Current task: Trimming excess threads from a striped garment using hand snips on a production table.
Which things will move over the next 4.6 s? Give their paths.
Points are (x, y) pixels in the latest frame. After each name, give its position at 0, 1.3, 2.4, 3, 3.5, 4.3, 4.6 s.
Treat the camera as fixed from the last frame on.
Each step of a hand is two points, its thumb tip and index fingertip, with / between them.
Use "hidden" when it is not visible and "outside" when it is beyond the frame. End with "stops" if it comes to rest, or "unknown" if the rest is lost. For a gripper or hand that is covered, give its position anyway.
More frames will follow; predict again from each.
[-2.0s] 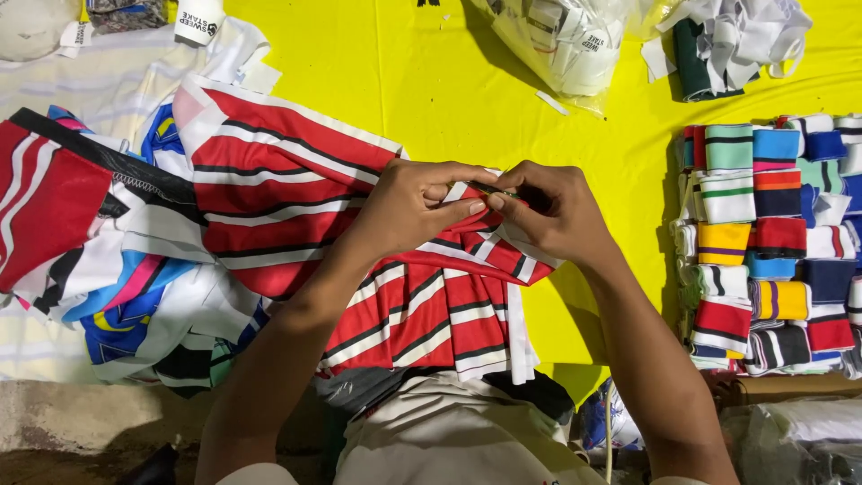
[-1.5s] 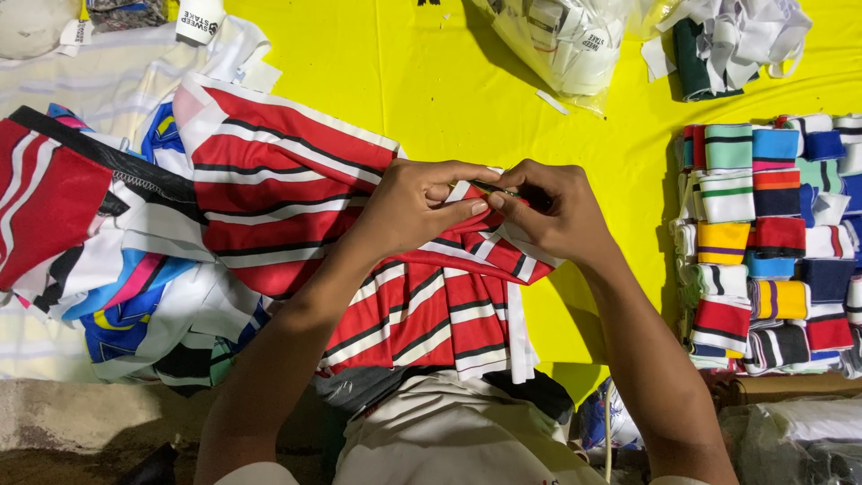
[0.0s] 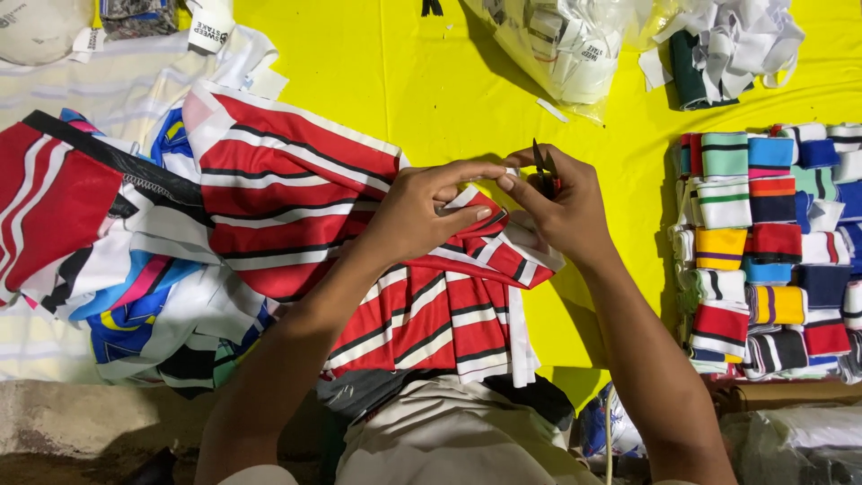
red, white and black striped garment: (350, 206) (349, 206) (348, 204) (348, 202) (346, 201) (374, 209) (378, 232)
black and red thread snips: (544, 172) (592, 139) hidden hidden (558, 135) (551, 145) (534, 154)
thin white fabric strip: (509, 174) (528, 154) (716, 63) hidden hidden hidden hidden
left hand: (490, 209)/(508, 166) (477, 207)/(488, 206) (476, 185)/(476, 181) (464, 156)/(471, 151) (462, 196)/(454, 185) (378, 106)/(377, 117) (443, 155)/(413, 81)
right hand: (502, 182)/(504, 167) (552, 137)/(556, 136) (729, 76)/(738, 66) (498, 163)/(491, 145) (508, 152)/(521, 153) (512, 165)/(525, 161) (494, 172)/(501, 176)

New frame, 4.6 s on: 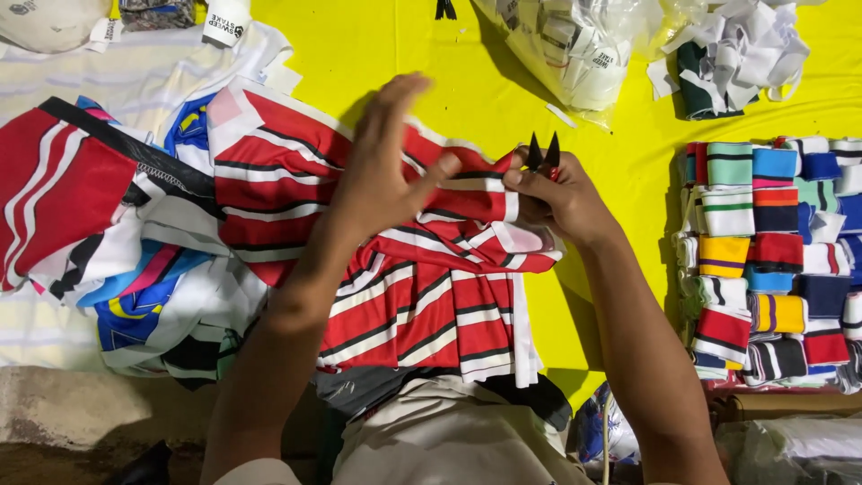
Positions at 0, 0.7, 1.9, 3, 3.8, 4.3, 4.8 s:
red, white and black striped garment: (388, 232) (352, 203) (352, 204) (356, 203) stops
black and red thread snips: (544, 160) (536, 168) (527, 167) (521, 180) (533, 193) stops
left hand: (456, 158)/(430, 85) (464, 169)/(474, 151) (486, 193)/(491, 173) (476, 186)/(488, 179) (485, 198)/(493, 175) stops
right hand: (505, 176)/(511, 181) (504, 189)/(495, 186) (501, 181)/(497, 193) (528, 183)/(497, 181) (517, 200)/(502, 197) stops

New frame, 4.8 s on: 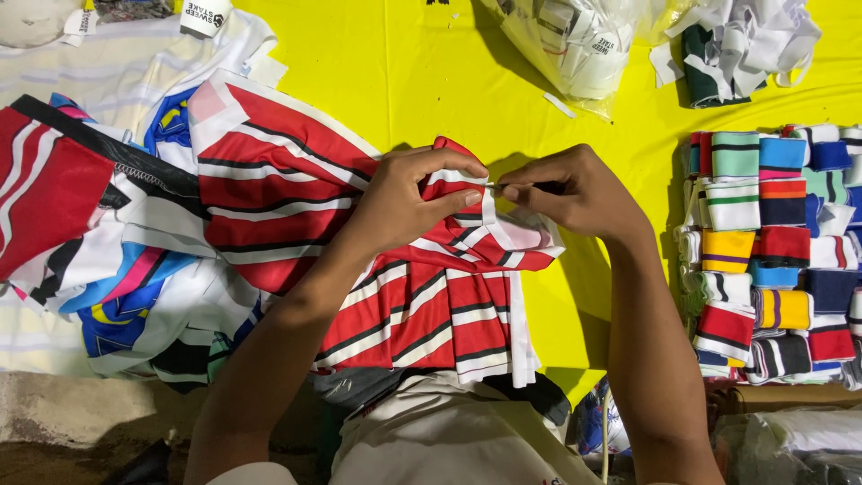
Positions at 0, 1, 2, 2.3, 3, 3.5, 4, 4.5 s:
black and red thread snips: (528, 186) (529, 190) (523, 190) (523, 190) (542, 152) (546, 153) (551, 143) (542, 148)
left hand: (478, 195)/(488, 168) (476, 190)/(486, 171) (478, 193)/(489, 172) (478, 193)/(490, 172) (478, 194)/(498, 180) (468, 185)/(453, 177) (456, 177)/(496, 176) (478, 192)/(490, 177)
right hand: (512, 191)/(494, 190) (511, 196)/(493, 188) (507, 194)/(490, 192) (507, 194)/(490, 190) (516, 175)/(500, 169) (500, 178)/(503, 169) (505, 176)/(512, 162) (503, 166)/(503, 150)

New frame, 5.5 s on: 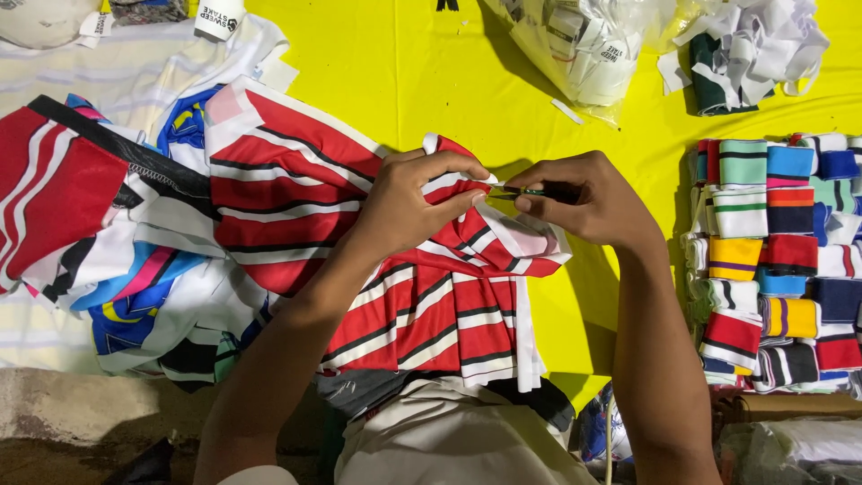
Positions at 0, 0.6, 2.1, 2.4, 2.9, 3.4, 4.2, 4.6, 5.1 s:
black and red thread snips: (535, 193) (534, 190) (547, 167) (555, 164) (561, 158) (554, 169) (538, 197) stops
left hand: (480, 196)/(488, 172) (485, 200)/(494, 176) (477, 209)/(494, 164) (467, 186)/(454, 184) (477, 202)/(504, 190) (489, 207)/(499, 199) (480, 189)/(494, 176) (484, 198)/(497, 179) (485, 197)/(501, 181)
right hand: (526, 203)/(510, 193) (511, 194)/(500, 190) (503, 187)/(505, 179) (513, 180)/(513, 177) (521, 173)/(520, 162) (509, 169)/(509, 157) (530, 210)/(514, 198) (524, 204)/(512, 198) (515, 199)/(508, 198)

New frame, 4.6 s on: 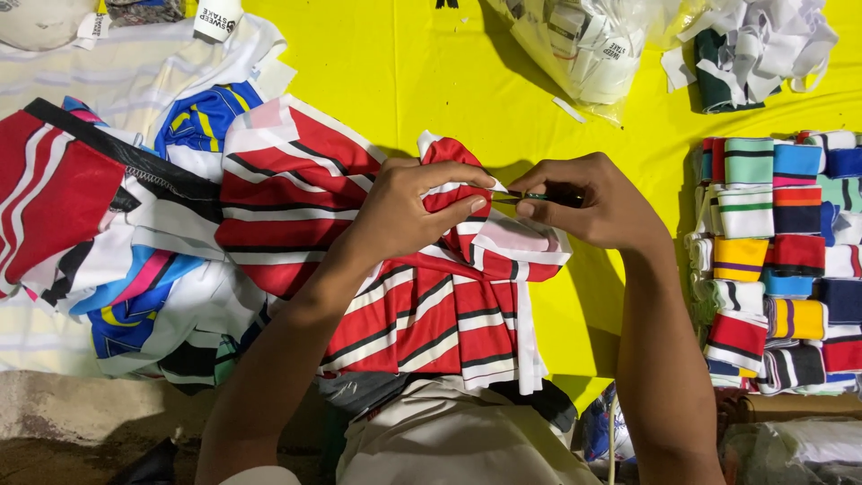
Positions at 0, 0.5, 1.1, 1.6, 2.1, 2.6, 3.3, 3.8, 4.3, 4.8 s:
black and red thread snips: (539, 197) (532, 195) (533, 195) (535, 193) (565, 164) (562, 163) (556, 158) (555, 156) (575, 164) (553, 193)
left hand: (484, 199)/(497, 180) (484, 198)/(501, 182) (485, 199)/(501, 180) (486, 198)/(502, 179) (483, 204)/(504, 196) (474, 181)/(464, 176) (487, 211)/(494, 193) (495, 216)/(507, 212) (480, 199)/(485, 185) (479, 187)/(483, 177)
right hand: (524, 204)/(512, 199) (516, 199)/(508, 199) (513, 199)/(507, 199) (516, 195)/(509, 197) (554, 165)/(531, 137) (515, 178)/(514, 173) (513, 181)/(512, 164) (516, 170)/(511, 150) (541, 171)/(536, 134) (518, 193)/(495, 178)

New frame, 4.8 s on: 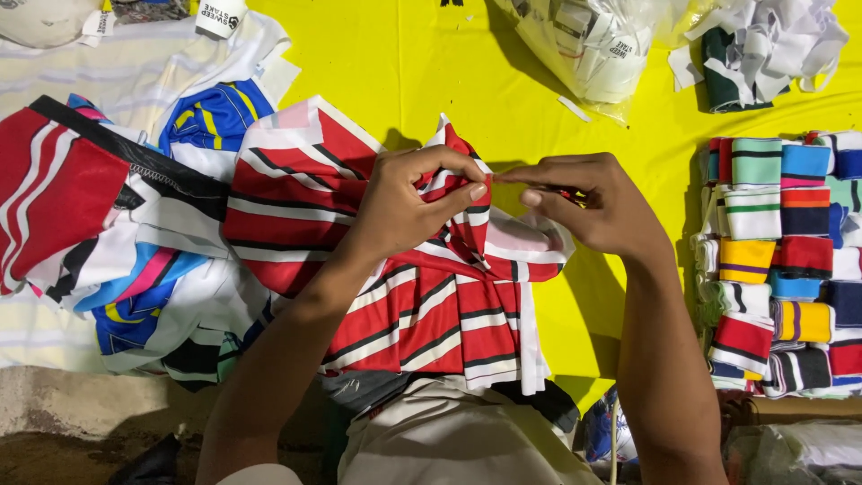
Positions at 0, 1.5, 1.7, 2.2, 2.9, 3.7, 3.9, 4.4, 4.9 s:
black and red thread snips: (558, 193) (539, 194) (541, 195) (537, 194) (535, 192) (553, 174) (546, 171) (563, 153) (564, 152)
left hand: (483, 186)/(487, 177) (488, 191)/(496, 177) (486, 190)/(497, 180) (488, 194)/(498, 179) (490, 194)/(496, 179) (482, 184)/(496, 170) (501, 209)/(502, 177) (476, 181)/(503, 201) (487, 198)/(503, 193)
right hand: (523, 193)/(499, 177) (527, 201)/(502, 191) (528, 199)/(503, 190) (520, 200)/(497, 190) (521, 196)/(498, 183) (553, 184)/(528, 164) (529, 184)/(512, 166) (523, 181)/(522, 175) (523, 169)/(521, 155)

